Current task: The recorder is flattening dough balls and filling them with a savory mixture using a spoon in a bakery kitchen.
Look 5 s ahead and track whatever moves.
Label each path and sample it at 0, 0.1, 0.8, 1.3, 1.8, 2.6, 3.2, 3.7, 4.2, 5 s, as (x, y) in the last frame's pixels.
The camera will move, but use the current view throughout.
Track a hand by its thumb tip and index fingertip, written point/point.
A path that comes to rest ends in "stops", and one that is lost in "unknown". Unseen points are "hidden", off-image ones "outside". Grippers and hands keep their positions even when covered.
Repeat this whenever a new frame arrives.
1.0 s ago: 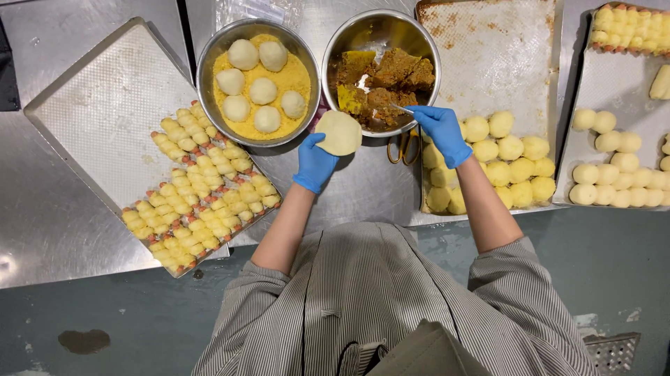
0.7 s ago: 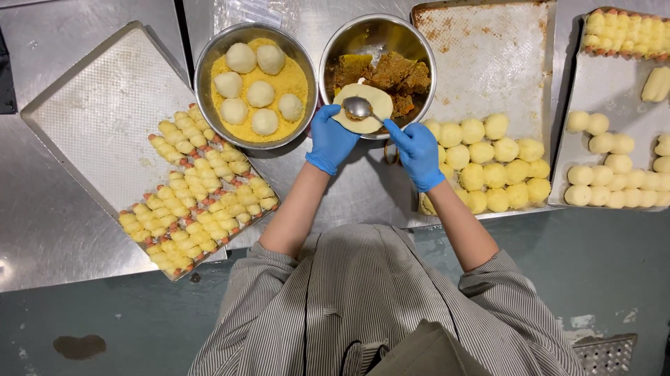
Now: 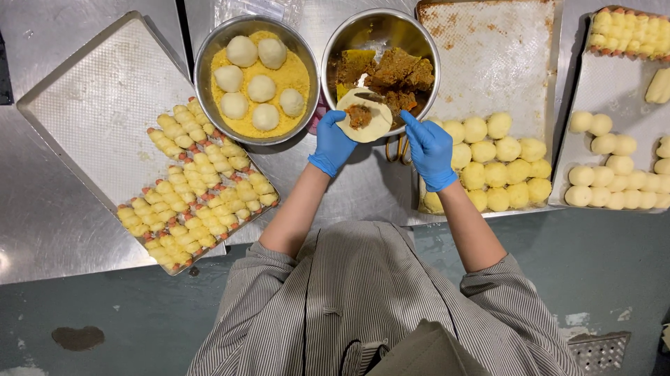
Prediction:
flat round dough wrapper: (364, 115) (355, 116) (342, 140) (343, 138) (323, 145) (321, 146) (349, 150) (351, 128) stops
metal spoon: (386, 106) (399, 104) (400, 116) (395, 123) (397, 122) (403, 120) (396, 132) (361, 133) (366, 131) (373, 127)
left hand: (341, 114)/(356, 99) (335, 117)/(348, 103) (325, 139)/(337, 127) (325, 138)/(338, 125) (305, 146)/(317, 133) (304, 147)/(316, 134) (334, 148)/(347, 139) (328, 131)/(343, 112) (329, 126)/(344, 111) (328, 125)/(343, 111)
right hand: (406, 129)/(403, 113) (412, 123)/(410, 107) (414, 131)/(403, 116) (407, 131)/(399, 123) (406, 125)/(401, 121) (414, 122)/(409, 117) (405, 137)/(402, 130) (385, 163)/(376, 145) (393, 156)/(382, 141) (395, 152)/(388, 137)

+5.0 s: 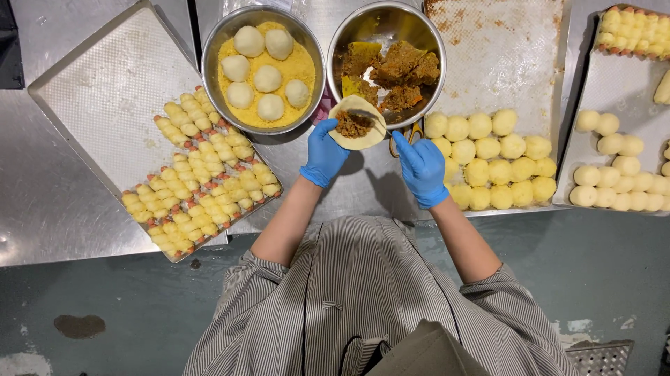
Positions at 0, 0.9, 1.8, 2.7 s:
flat round dough wrapper: (357, 123) (349, 134) (340, 137) (359, 161)
metal spoon: (378, 123) (375, 129) (415, 103) (422, 119)
left hand: (332, 120)/(347, 107) (324, 126)/(348, 114) (331, 143)/(334, 117) (363, 169)/(355, 134)
right hand: (398, 149)/(392, 133) (407, 149)/(392, 137) (399, 117)/(404, 103) (375, 164)/(378, 151)

